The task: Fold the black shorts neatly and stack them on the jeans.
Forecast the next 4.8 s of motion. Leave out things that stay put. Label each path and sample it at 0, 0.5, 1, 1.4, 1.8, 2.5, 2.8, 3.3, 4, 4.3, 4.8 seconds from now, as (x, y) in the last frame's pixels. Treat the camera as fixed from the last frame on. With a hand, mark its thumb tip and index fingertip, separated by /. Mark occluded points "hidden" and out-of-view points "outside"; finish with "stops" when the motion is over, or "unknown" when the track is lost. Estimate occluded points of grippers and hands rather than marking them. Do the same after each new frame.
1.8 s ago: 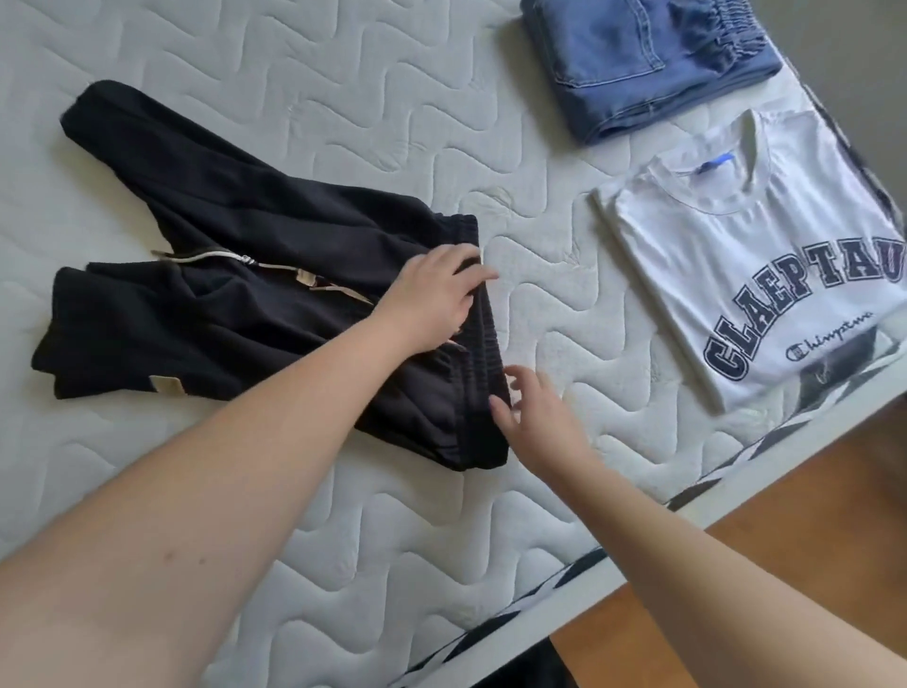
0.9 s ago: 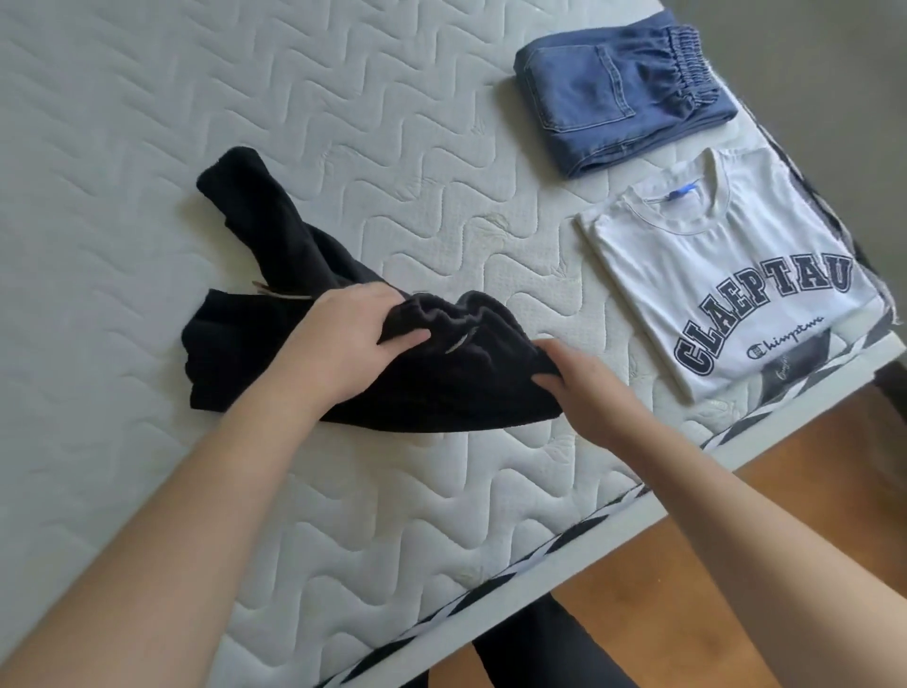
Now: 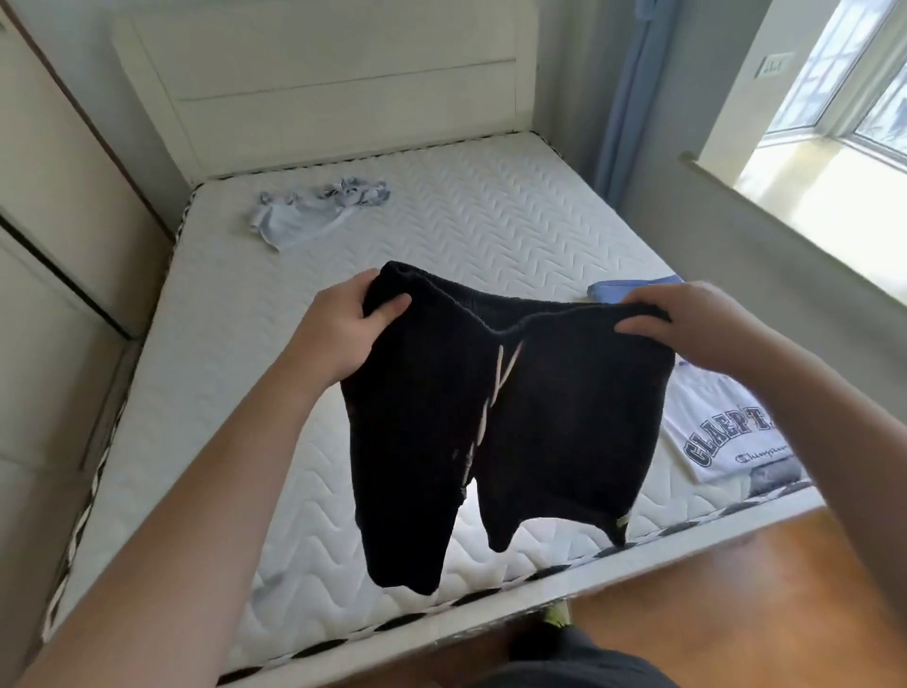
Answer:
black drawstring shorts: (496, 411) (475, 377) (531, 344) (544, 368) (514, 359) (483, 381) (482, 381) (543, 375) (511, 398) (491, 399) (514, 437)
left hand: (407, 292)/(409, 293) (357, 264)/(356, 247) (385, 212)/(408, 221) (471, 199)/(486, 205) (504, 223)/(522, 207) (489, 239)/(467, 183) (432, 220)/(451, 207) (473, 361)/(475, 241) (517, 332)/(508, 317) (506, 339)/(489, 317) (456, 394)/(444, 360)
right hand: (619, 326)/(614, 322) (641, 266)/(633, 250) (671, 172)/(643, 204) (599, 180)/(564, 236) (593, 185)/(499, 210) (574, 210)/(483, 218) (545, 275)/(549, 222) (523, 276)/(524, 255) (588, 390)/(570, 403) (572, 422)/(543, 451) (615, 380)/(595, 384)

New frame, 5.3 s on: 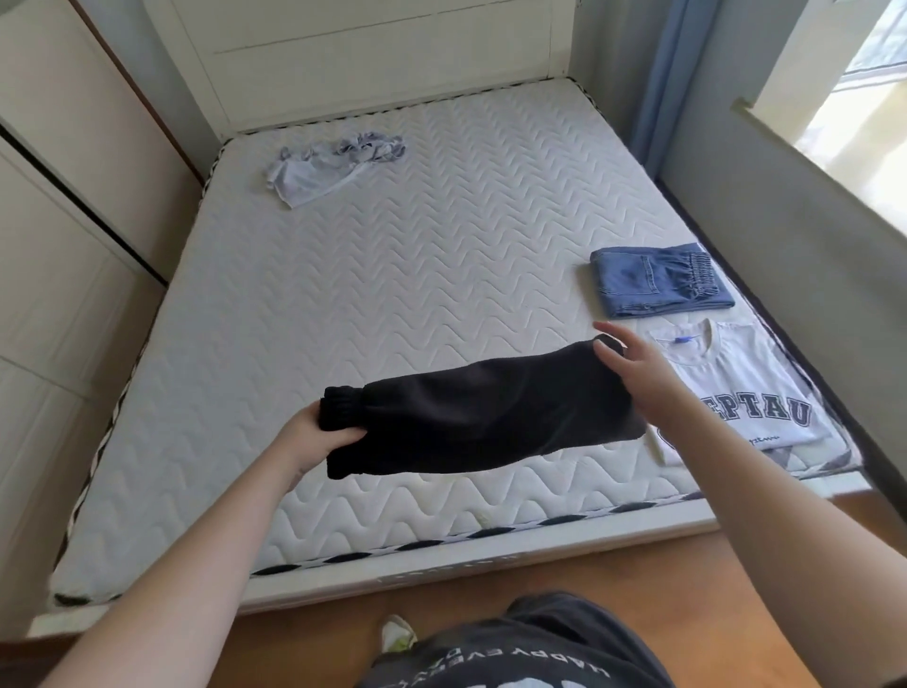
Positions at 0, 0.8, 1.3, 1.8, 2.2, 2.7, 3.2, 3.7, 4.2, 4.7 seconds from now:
black drawstring shorts: (482, 414) (409, 485) (334, 475) (320, 458) (350, 468) (358, 458) (354, 455) (354, 456) (352, 452) (366, 449)
left hand: (370, 429)/(365, 408) (326, 529)/(315, 521) (237, 508)/(232, 512) (237, 470)/(232, 462) (330, 427)/(335, 418) (365, 392)/(362, 391) (365, 392)/(363, 391) (366, 407)/(367, 399) (364, 395)/(363, 394) (401, 393)/(403, 383)
right hand: (592, 344)/(590, 324) (462, 398)/(453, 406) (367, 383)/(364, 395) (379, 394)/(381, 392) (431, 414)/(437, 416) (434, 394)/(435, 397) (433, 381)/(436, 378) (419, 395)/(423, 389) (429, 384)/(436, 386) (447, 402)/(444, 405)

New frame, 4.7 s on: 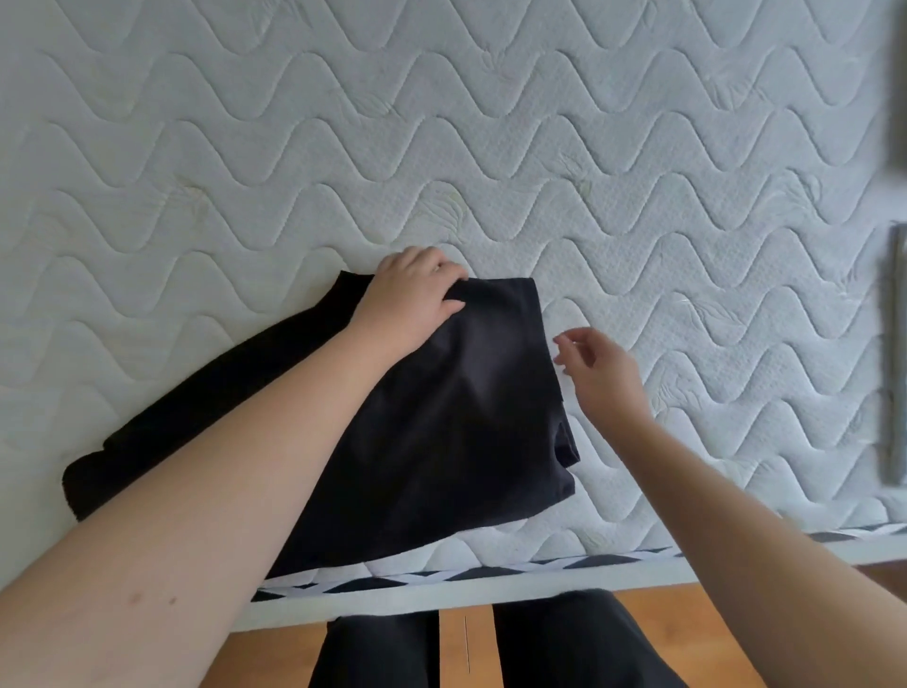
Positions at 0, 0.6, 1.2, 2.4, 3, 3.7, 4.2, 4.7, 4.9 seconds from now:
black drawstring shorts: (390, 426) (425, 432) (422, 438) (379, 428) (365, 482) (336, 490) (336, 490) (342, 487) (359, 490)
left hand: (461, 298)/(461, 269) (512, 298)/(513, 277) (511, 302)/(493, 275) (366, 299)/(329, 265) (371, 403)/(395, 351) (407, 440)/(402, 405) (404, 422)/(378, 376) (414, 460)/(402, 412) (416, 467)/(405, 420)
right hand: (562, 337)/(556, 343) (533, 465)/(548, 432) (548, 458)/(567, 442) (482, 305)/(481, 252) (534, 342)/(495, 313) (508, 431)/(488, 384) (461, 400)/(473, 346) (530, 394)/(563, 393) (536, 386)/(561, 395)

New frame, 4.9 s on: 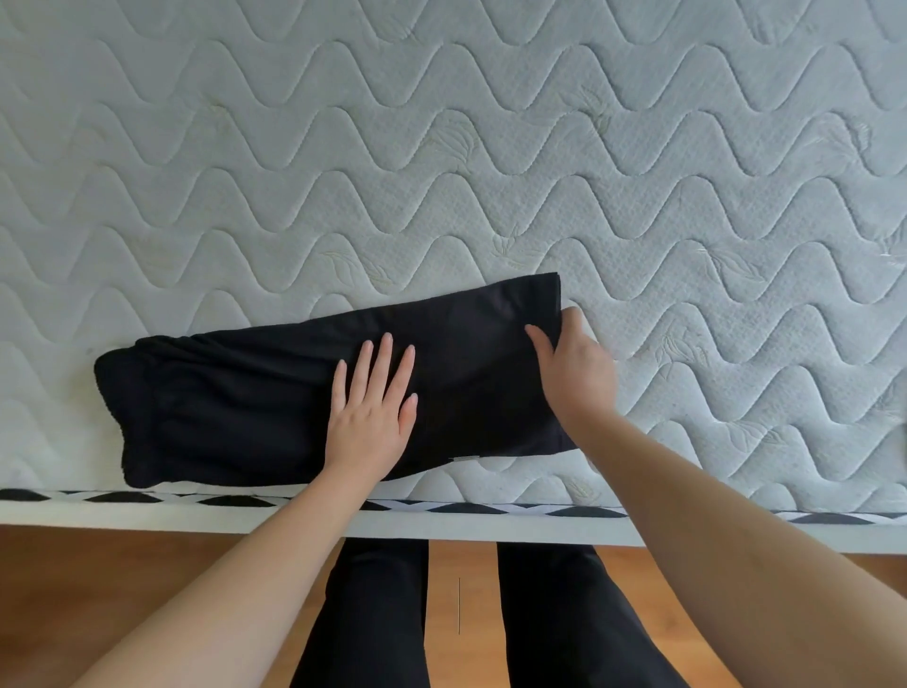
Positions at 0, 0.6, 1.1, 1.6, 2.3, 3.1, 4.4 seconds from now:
black drawstring shorts: (340, 390) (528, 378) (511, 394) (403, 390) (352, 393) (311, 272) (395, 292)
left hand: (408, 396)/(400, 349) (586, 394)/(582, 337) (545, 370)/(547, 339) (338, 337)/(333, 302) (283, 295)/(301, 297) (241, 296)/(207, 228) (304, 262)/(289, 258)
right hand: (532, 324)/(557, 337) (736, 333)/(754, 325) (666, 364)/(663, 321) (405, 361)/(396, 317) (333, 358)/(324, 325) (473, 260)/(470, 230) (405, 349)/(402, 339)

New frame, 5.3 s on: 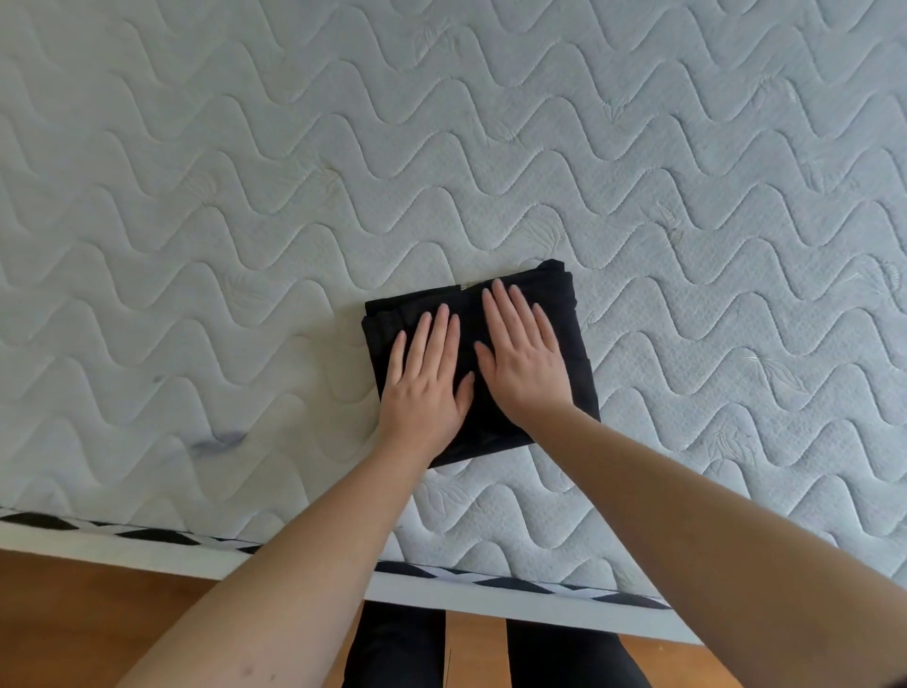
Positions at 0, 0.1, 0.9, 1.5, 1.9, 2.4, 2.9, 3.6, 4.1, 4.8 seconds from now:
black drawstring shorts: (479, 366) (479, 366) (478, 368) (593, 448) outside hidden hidden hidden hidden hidden
left hand: (463, 370)/(445, 319) (459, 372)/(445, 322) (420, 354)/(389, 345) (492, 416)/(444, 368) outside/(692, 672) unknown
right hand: (487, 342)/(496, 296) (485, 349)/(498, 301) (535, 337)/(577, 291) (682, 415)/(729, 354) outside unknown

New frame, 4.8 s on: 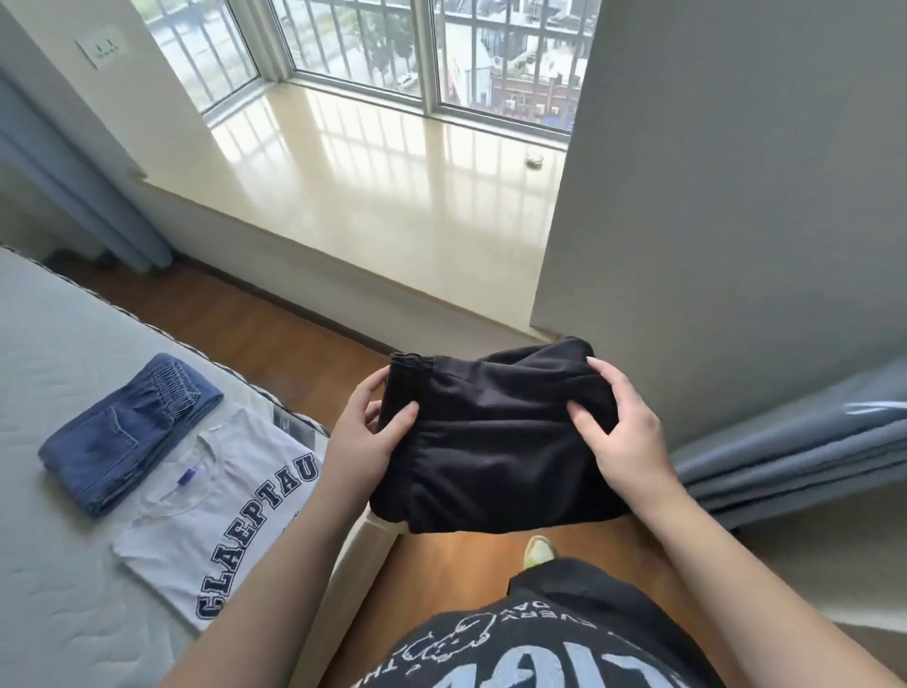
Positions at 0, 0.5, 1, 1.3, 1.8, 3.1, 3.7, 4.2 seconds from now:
black drawstring shorts: (496, 440) (401, 319) (271, 270) (237, 250) (155, 267) (119, 412) (137, 419) (115, 416)
left hand: (418, 407)/(398, 368) (324, 307)/(300, 291) (196, 279)/(170, 270) (165, 258)/(144, 260) (79, 287)/(55, 303) (57, 436)/(32, 439) (66, 438)/(58, 455) (73, 429)/(58, 421)
right hand: (570, 406)/(582, 363) (448, 272)/(444, 237) (300, 221)/(290, 195) (256, 203)/(245, 182) (166, 224)/(150, 208) (155, 373)/(153, 365) (133, 376)/(148, 368) (116, 396)/(95, 387)

